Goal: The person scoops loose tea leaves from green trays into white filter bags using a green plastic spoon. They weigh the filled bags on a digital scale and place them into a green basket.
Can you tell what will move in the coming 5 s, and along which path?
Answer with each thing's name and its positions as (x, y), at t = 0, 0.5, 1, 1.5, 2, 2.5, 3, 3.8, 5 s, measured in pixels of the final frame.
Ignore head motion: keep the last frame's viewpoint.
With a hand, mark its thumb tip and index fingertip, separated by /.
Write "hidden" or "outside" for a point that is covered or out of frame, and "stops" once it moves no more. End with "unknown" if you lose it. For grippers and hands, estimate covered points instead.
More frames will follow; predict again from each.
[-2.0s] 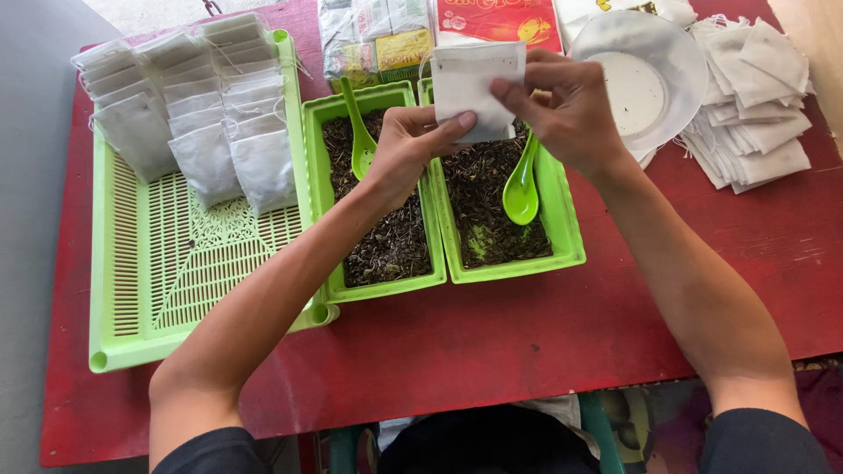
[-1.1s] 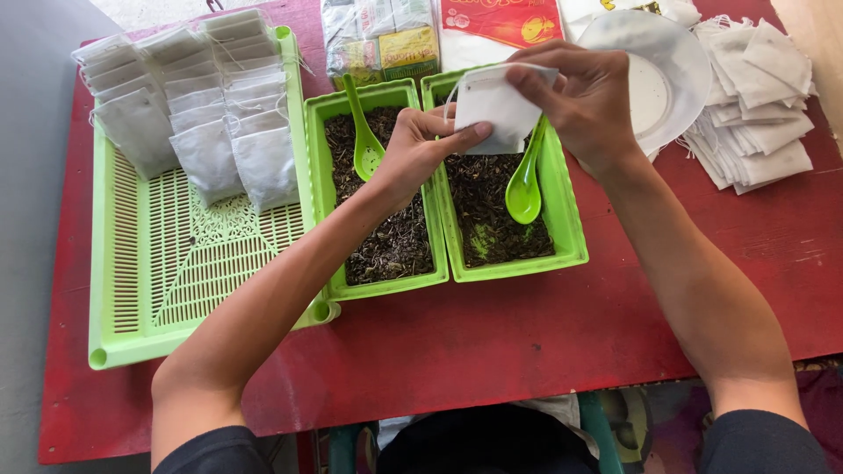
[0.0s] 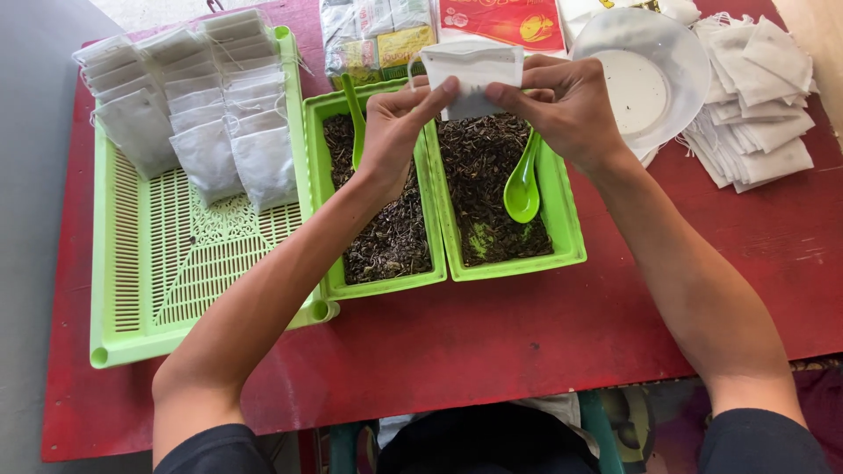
white filter tea bag: (473, 79) (494, 53) (477, 75) (472, 102) (456, 96) stops
green plastic spoon: (523, 186) (523, 186) (523, 186) (523, 186) (523, 186) (514, 189) (489, 220) (515, 120) (503, 119)
left hand: (448, 93)/(456, 100) (479, 118)/(483, 100) (470, 104)/(446, 96) (460, 99)/(456, 87) (441, 85)/(437, 75) (439, 86)/(434, 74) (440, 88)/(438, 72) (441, 89)/(439, 77) (443, 88)/(442, 78)
right hand: (489, 91)/(508, 112) (499, 72)/(506, 78) (488, 98)/(508, 97) (487, 110)/(504, 64) (513, 152)/(520, 96) (523, 165)/(535, 150) (495, 211)/(485, 209) (516, 116)/(523, 107) (512, 111)/(509, 108)

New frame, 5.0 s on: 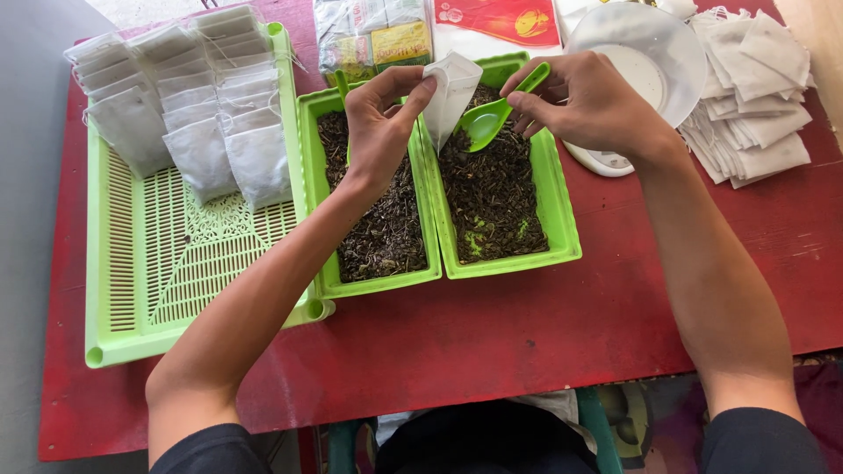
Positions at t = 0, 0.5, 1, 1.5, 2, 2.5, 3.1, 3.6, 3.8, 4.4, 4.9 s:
white filter tea bag: (449, 96) (450, 96) (460, 100) (464, 123) (466, 130) (462, 126) (463, 102) (457, 103) (450, 89) (435, 90) (445, 88)
green plastic spoon: (497, 113) (527, 72) (547, 35) (547, 58) (527, 76) (503, 94) (488, 70) (489, 61) (513, 35) (517, 179) (519, 190)
left hand: (436, 83)/(435, 73) (432, 84)/(434, 71) (447, 94)/(444, 76) (463, 107)/(462, 89) (471, 113)/(470, 93) (469, 111)/(467, 92) (454, 99)/(446, 78) (447, 96)/(437, 76) (434, 86)/(428, 64) (404, 72)/(403, 56) (424, 82)/(423, 49)
right hand: (506, 105)/(503, 102) (552, 56)/(546, 54) (596, 0)/(592, 19) (574, 21)/(574, 36) (545, 54)/(541, 66) (505, 94)/(503, 88) (517, 101)/(482, 85) (496, 78)/(484, 60) (532, 41)/(516, 16) (498, 137)/(493, 78) (465, 136)/(470, 106)

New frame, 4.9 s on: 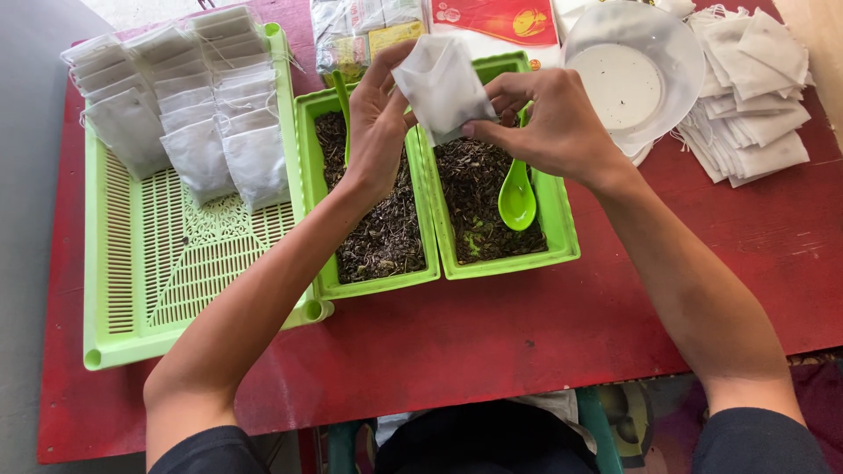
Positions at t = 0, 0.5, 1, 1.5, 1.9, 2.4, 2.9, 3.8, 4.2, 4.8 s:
white filter tea bag: (443, 88) (457, 64) (466, 55) (470, 69) (464, 76) (479, 95) (471, 93) (484, 98) (476, 89) (461, 99)
left hand: (422, 82)/(420, 49) (454, 106)/(458, 88) (458, 108)/(459, 85) (454, 108)/(460, 93) (455, 108)/(459, 99) (461, 111)/(463, 127) (445, 108)/(452, 91) (464, 120)/(472, 120) (463, 117)/(464, 128) (447, 104)/(444, 107)
right hand: (463, 136)/(468, 106) (470, 108)/(468, 85) (470, 97)/(466, 63) (474, 97)/(479, 112) (462, 104)/(457, 81) (474, 107)/(485, 124) (464, 125)/(457, 55) (508, 54)/(495, 46) (483, 89)/(483, 80) (456, 129)/(457, 126)

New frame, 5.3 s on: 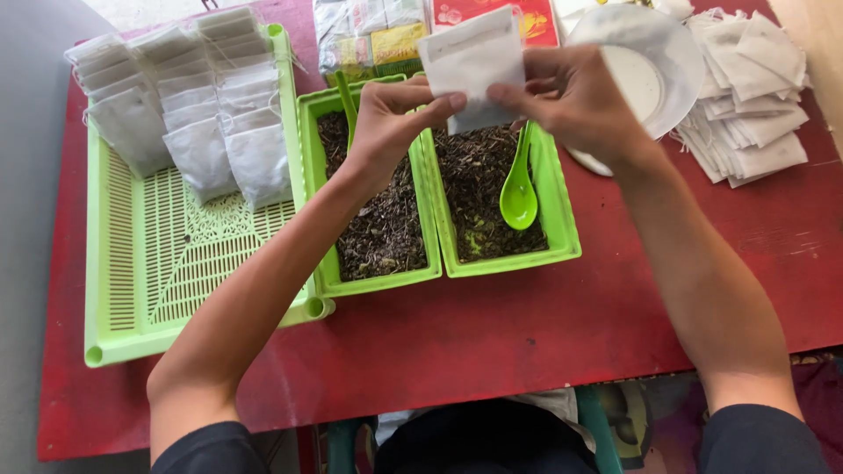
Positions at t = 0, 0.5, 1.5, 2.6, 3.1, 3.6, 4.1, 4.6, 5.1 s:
white filter tea bag: (476, 70) (525, 87) (633, 58) (619, 64) stops
left hand: (457, 107)/(459, 106) (487, 100)/(487, 88) (606, 75)/(599, 76) (617, 48)/(604, 17) (582, 34)/(588, 14) (582, 36)/(588, 18) (583, 37)/(586, 21) (588, 39)/(588, 22) (619, 43)/(607, 67)
right hand: (490, 97)/(488, 81) (558, 64)/(552, 53) (660, 31)/(678, 4) (667, 15)/outside outside outside (713, 52)/(703, 33) (733, 47)/(718, 34) (735, 72)/(680, 60)

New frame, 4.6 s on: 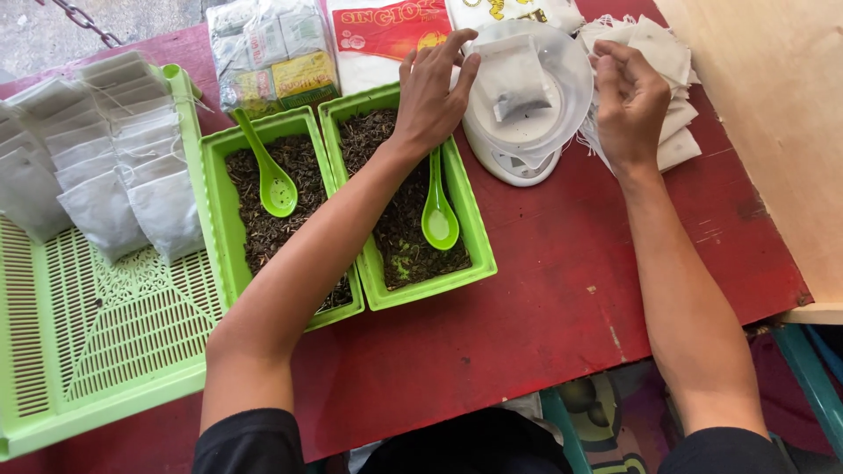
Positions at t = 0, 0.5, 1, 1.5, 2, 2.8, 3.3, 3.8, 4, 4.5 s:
white filter tea bag: (514, 79) (514, 79) (515, 72) (522, 77) (522, 77) (523, 75) (523, 75) (530, 78) (534, 77) (538, 81)
left hand: (478, 57)/(476, 40) (498, 63)/(500, 82) (512, 77)/(516, 100) (496, 61)/(508, 91) (498, 64)/(504, 99) (494, 57)/(489, 78) (498, 72)/(495, 71) (503, 78)/(499, 75) (511, 80)/(508, 75) (512, 79)/(509, 77)
right hand: (605, 57)/(593, 45) (608, 83)/(567, 71) (565, 106)/(528, 90) (584, 99)/(538, 87) (600, 88)/(555, 77) (571, 95)/(535, 96) (569, 98)/(533, 100) (582, 97)/(545, 86) (576, 102)/(542, 84) (567, 101)/(557, 69)

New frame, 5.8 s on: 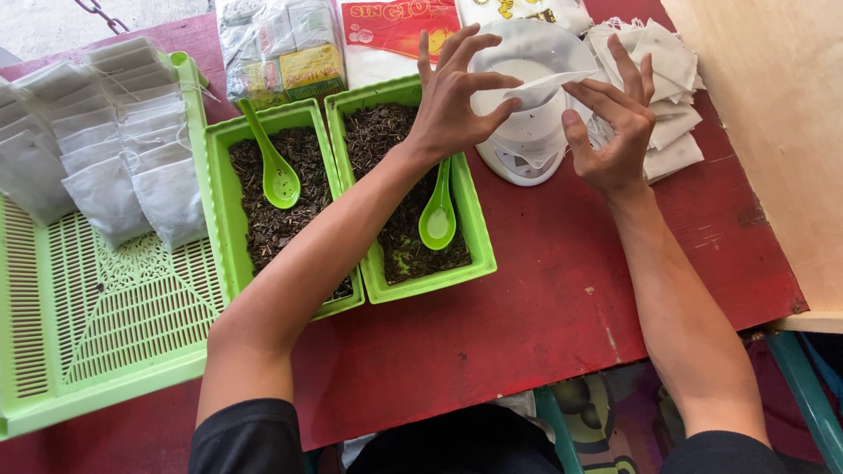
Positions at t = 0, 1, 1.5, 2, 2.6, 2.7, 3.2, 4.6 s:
white filter tea bag: (537, 92) (507, 58) (372, 121) (333, 126) (330, 115) (325, 124) (265, 140) (75, 237)
left hand: (522, 103)/(520, 89) (483, 67)/(478, 65) (342, 131)/(344, 123) (325, 162)/(338, 138) (320, 144)/(332, 152) (316, 146)/(327, 149) (255, 170)/(266, 163) (65, 257)/(65, 238)
right hand: (568, 112)/(560, 87) (575, 94)/(567, 85) (387, 143)/(384, 114) (349, 139)/(351, 128) (363, 131)/(367, 136) (351, 145)/(356, 138) (284, 130)/(285, 117) (89, 214)/(79, 207)

